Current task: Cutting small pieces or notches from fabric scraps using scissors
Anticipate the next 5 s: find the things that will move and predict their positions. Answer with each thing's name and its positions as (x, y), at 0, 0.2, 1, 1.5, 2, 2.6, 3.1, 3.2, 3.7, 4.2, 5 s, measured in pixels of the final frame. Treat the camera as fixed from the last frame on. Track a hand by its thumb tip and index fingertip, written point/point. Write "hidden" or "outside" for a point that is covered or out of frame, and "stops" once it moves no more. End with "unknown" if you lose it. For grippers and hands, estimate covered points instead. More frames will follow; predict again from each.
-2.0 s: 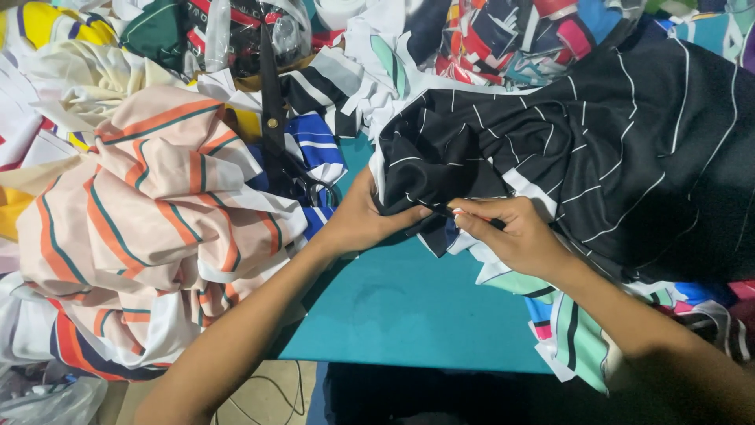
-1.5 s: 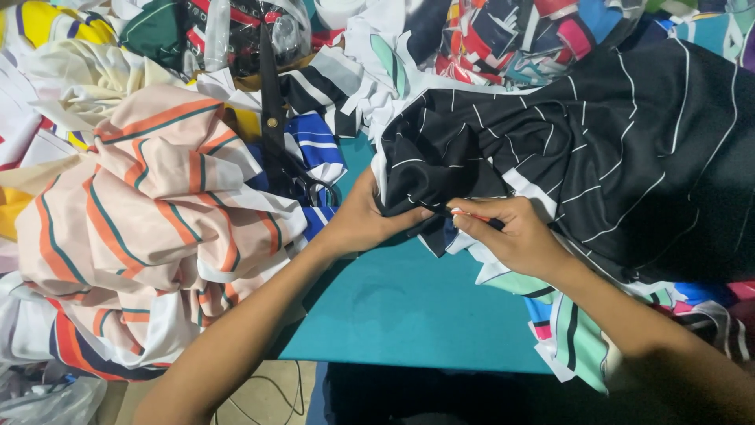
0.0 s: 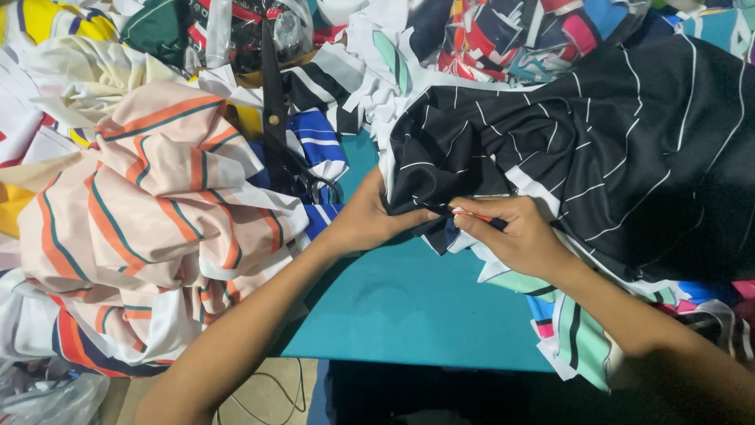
left hand: (427, 214)/(427, 162) (428, 214)/(429, 163) (430, 218)/(431, 169) (432, 217)/(431, 161) (417, 197)/(416, 153) (421, 203)/(410, 149) stops

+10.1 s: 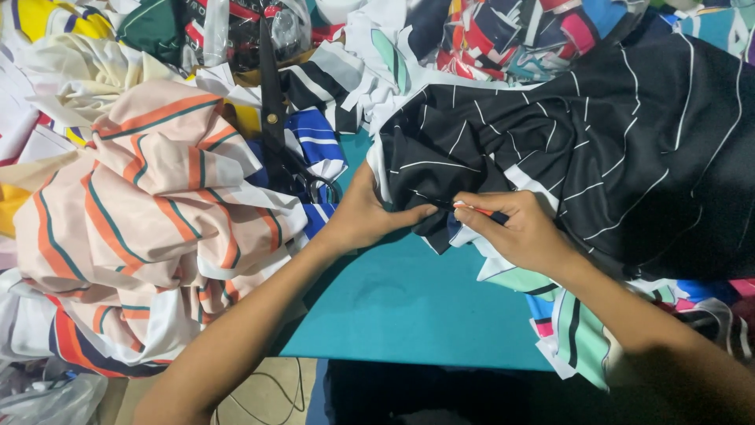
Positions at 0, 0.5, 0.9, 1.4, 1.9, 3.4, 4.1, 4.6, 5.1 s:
small thread snips with orange and navy handle: (471, 208) (471, 208) (477, 200) (477, 200) (476, 200) (488, 225) (544, 169) (511, 188) (505, 193)
left hand: (422, 209)/(411, 140) (426, 212)/(414, 143) (424, 203)/(415, 140) (419, 192)/(404, 134) (410, 184)/(392, 133) (392, 150)/(382, 135) (424, 172)/(393, 130) (448, 200)/(433, 126) (403, 192)/(432, 164)
right hand: (465, 213)/(453, 197) (465, 213)/(454, 198) (471, 203)/(462, 188) (470, 204)/(460, 189) (469, 208)/(459, 193) (472, 240)/(474, 236) (496, 171)/(512, 170) (471, 203)/(490, 201) (467, 202)/(485, 203)

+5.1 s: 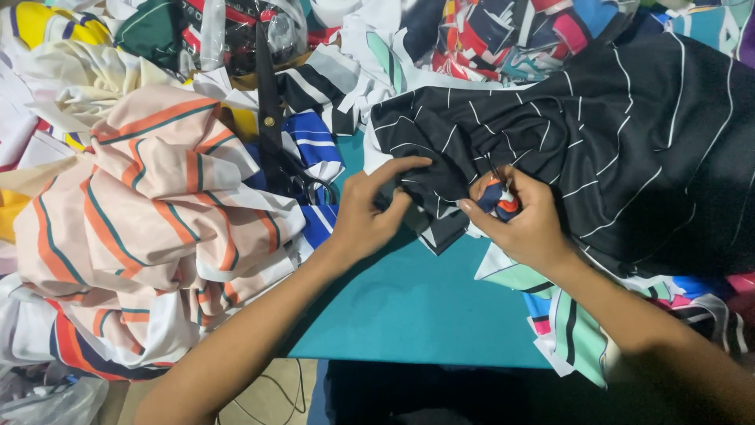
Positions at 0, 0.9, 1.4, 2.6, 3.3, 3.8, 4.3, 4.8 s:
small thread snips with orange and navy handle: (500, 192) (500, 190) (514, 181) (466, 210) stops
left hand: (400, 192)/(428, 164) (433, 197)/(409, 188) (418, 192)/(425, 165) (415, 177)/(408, 152) (430, 197)/(416, 148) (434, 202)/(420, 153) stops
right hand: (463, 202)/(481, 202) (467, 195)/(481, 200) (476, 184)/(489, 188) (467, 209)/(457, 213) (456, 208)/(447, 199) (457, 206)/(446, 197) (457, 208)/(446, 198) (459, 209)/(450, 205)

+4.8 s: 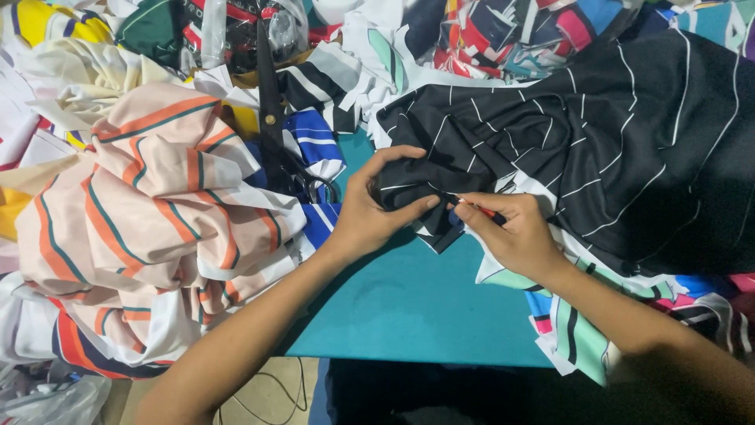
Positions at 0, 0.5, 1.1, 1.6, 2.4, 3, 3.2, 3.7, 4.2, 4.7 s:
left hand: (437, 201)/(423, 151) (433, 198)/(418, 149) (434, 200)/(420, 150) (436, 206)/(423, 155) (430, 198)/(420, 156) (430, 204)/(422, 159) (430, 204)/(423, 163) stops

